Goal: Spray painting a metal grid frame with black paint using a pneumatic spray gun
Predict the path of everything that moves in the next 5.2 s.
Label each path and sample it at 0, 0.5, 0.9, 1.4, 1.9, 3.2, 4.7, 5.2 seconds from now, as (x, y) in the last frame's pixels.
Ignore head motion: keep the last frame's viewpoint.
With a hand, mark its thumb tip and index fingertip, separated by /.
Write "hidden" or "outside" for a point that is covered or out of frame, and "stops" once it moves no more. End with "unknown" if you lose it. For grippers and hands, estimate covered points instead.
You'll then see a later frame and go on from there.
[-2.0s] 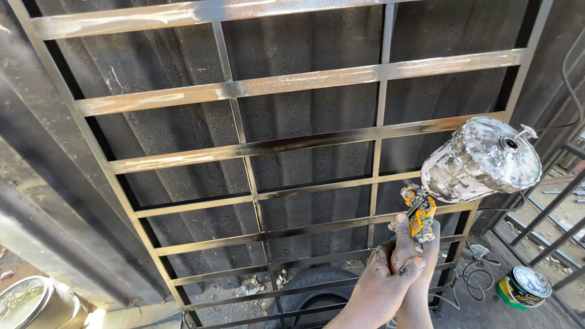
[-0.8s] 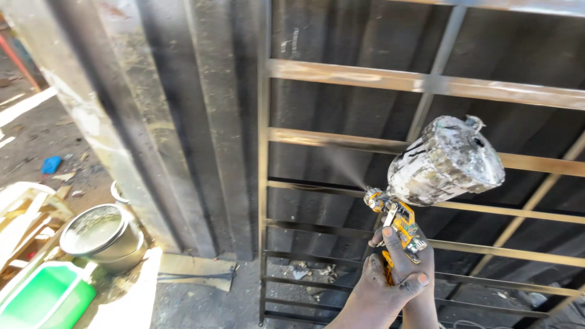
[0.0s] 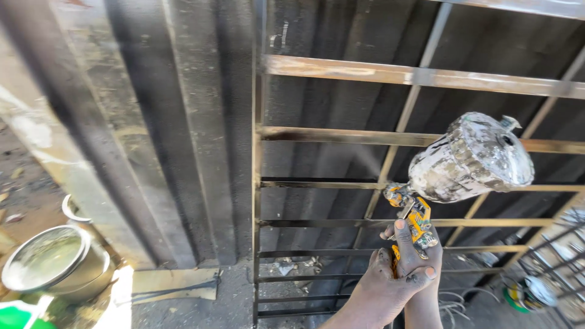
yellow spray gun with metal paint cup: (428, 194) (442, 190) (363, 170) (348, 171) (444, 183) (412, 168) outside outside
left hand: (430, 270)/(405, 266) (439, 272)/(408, 261) (374, 248)/(356, 236) (365, 244)/(353, 219) (433, 257)/(418, 242) (418, 234)/(411, 228) outside outside
right hand: (401, 219)/(399, 221) (412, 216)/(410, 221) (345, 198)/(347, 200) (332, 200)/(330, 205) (418, 205)/(417, 207) (391, 190)/(386, 203) outside outside

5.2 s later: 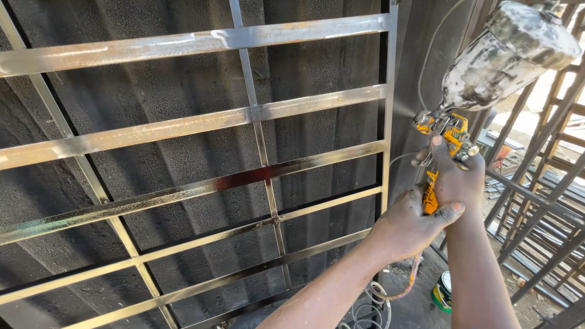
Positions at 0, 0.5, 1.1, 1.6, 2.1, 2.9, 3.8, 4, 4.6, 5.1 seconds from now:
yellow spray gun with metal paint cup: (461, 119) (453, 114) (419, 122) (316, 130) (200, 140) (316, 110) (414, 93) (366, 96) (105, 128) outside
left hand: (460, 206)/(454, 199) (448, 203)/(441, 195) (425, 209)/(419, 199) (328, 220)/(329, 219) (209, 238)/(230, 229) (324, 209)/(337, 197) (407, 176)/(410, 172) (371, 175)/(377, 175) (114, 211)/(146, 213) outside
right hand: (434, 135)/(430, 144) (432, 131)/(421, 150) (402, 140)/(396, 152) (309, 154)/(310, 165) (206, 171)/(211, 177) (309, 136)/(310, 153) (401, 117)/(399, 125) (358, 121)/(356, 130) (109, 142)/(130, 157) outside

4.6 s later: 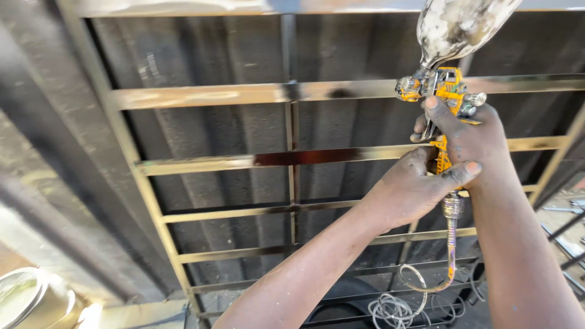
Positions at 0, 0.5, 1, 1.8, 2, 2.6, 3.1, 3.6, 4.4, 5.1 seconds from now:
yellow spray gun with metal paint cup: (444, 80) (251, 80) (152, 77) (323, 121) (321, 130) (185, 137) (262, 142) (365, 155) (211, 138) (421, 138)
left hand: (475, 166)/(467, 173) (291, 160)/(302, 168) (201, 157)/(221, 148) (311, 236)/(334, 226) (304, 239)/(328, 233) (197, 231)/(212, 231) (250, 232)/(277, 225) (336, 250)/(352, 241) (221, 223)/(241, 216) (405, 227)/(400, 224)
right hand: (426, 96)/(424, 113) (242, 95)/(253, 108) (153, 98)/(167, 105) (312, 148)/(324, 155) (310, 161)/(309, 182) (175, 173)/(186, 187) (255, 173)/(256, 185) (343, 179)/(346, 186) (197, 171)/(205, 181) (395, 164)/(395, 174)

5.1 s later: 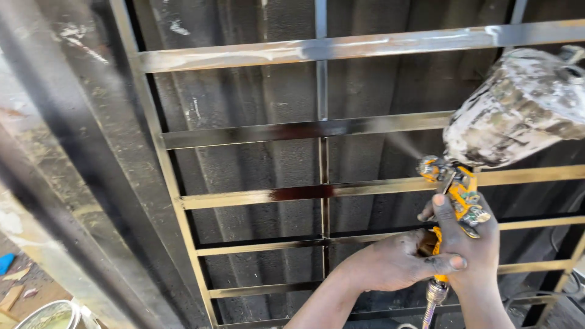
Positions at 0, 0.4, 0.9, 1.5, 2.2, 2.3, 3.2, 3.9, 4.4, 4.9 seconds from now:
yellow spray gun with metal paint cup: (464, 168) (452, 180) (560, 171) outside outside outside outside outside outside (491, 45)
left hand: (459, 261)/(449, 257) (463, 272)/(453, 271) (576, 259)/(549, 255) outside outside outside outside outside outside (540, 149)/(513, 156)
right hand: (437, 195)/(438, 204) (430, 211)/(425, 221) (534, 194)/(526, 209) outside outside outside outside outside outside (472, 66)/(458, 78)

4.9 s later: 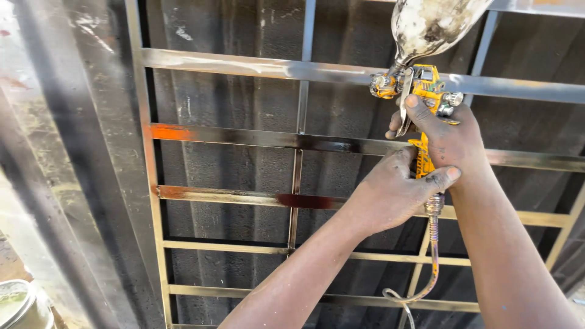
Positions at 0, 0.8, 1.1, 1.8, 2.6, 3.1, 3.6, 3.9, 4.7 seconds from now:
yellow spray gun with metal paint cup: (424, 80) outside outside outside outside (579, 76) (510, 56) outside outside
left hand: (454, 172)/(438, 178) outside outside (441, 147)/(414, 124) (400, 159)/(384, 139) (396, 161)/(383, 137) (351, 164)/(337, 151) (267, 191)/(251, 192) (253, 211)/(247, 197)
right hand: (409, 96)/(402, 106) outside/(582, 116) outside outside outside (560, 89)/(544, 98) (494, 72)/(485, 76) (583, 79)/(572, 89) outside

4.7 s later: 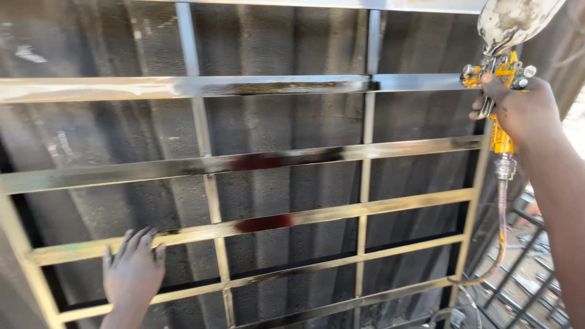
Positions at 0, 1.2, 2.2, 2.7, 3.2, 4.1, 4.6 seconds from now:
yellow spray gun with metal paint cup: (503, 69) (172, 55) outside (65, 83) (66, 104) (105, 121) (110, 106)
right hand: (483, 74)/(480, 85) (156, 64)/(168, 71) outside (67, 113)/(86, 136) (68, 135)/(79, 151) (101, 152)/(106, 168) (102, 137)/(114, 152)

